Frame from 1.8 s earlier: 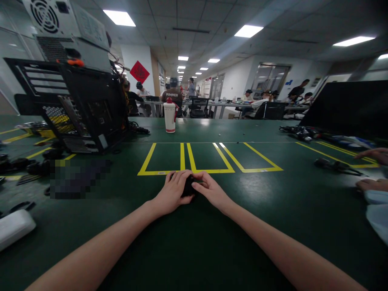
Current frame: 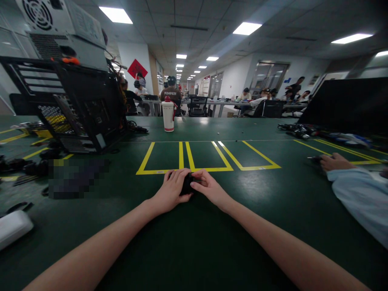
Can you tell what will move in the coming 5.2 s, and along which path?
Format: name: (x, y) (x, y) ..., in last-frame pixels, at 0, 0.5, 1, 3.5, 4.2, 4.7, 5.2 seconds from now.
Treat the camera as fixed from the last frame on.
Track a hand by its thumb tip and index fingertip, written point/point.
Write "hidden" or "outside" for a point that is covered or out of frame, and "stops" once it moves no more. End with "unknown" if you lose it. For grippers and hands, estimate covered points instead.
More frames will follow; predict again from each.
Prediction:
small black rounded device: (187, 184) (187, 184) (188, 184) hidden hidden (168, 203) (187, 184)

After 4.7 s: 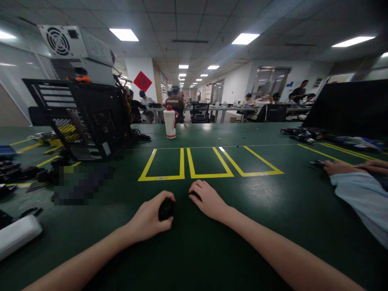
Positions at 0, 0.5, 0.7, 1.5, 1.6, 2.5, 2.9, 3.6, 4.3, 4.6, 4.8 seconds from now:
small black rounded device: (166, 209) (186, 191) stops
left hand: (171, 219)/(175, 202) (190, 199)/(191, 184) (191, 202)/(193, 184) stops
right hand: (192, 196)/(190, 194) (191, 184)/(189, 186) (190, 188)/(190, 185) (190, 192)/(189, 187) (190, 195)/(189, 188) (190, 195)/(190, 188) (190, 194)/(189, 188) (189, 198)/(190, 188) (190, 195)/(190, 188) (190, 191)/(189, 186) (190, 195)/(189, 188)

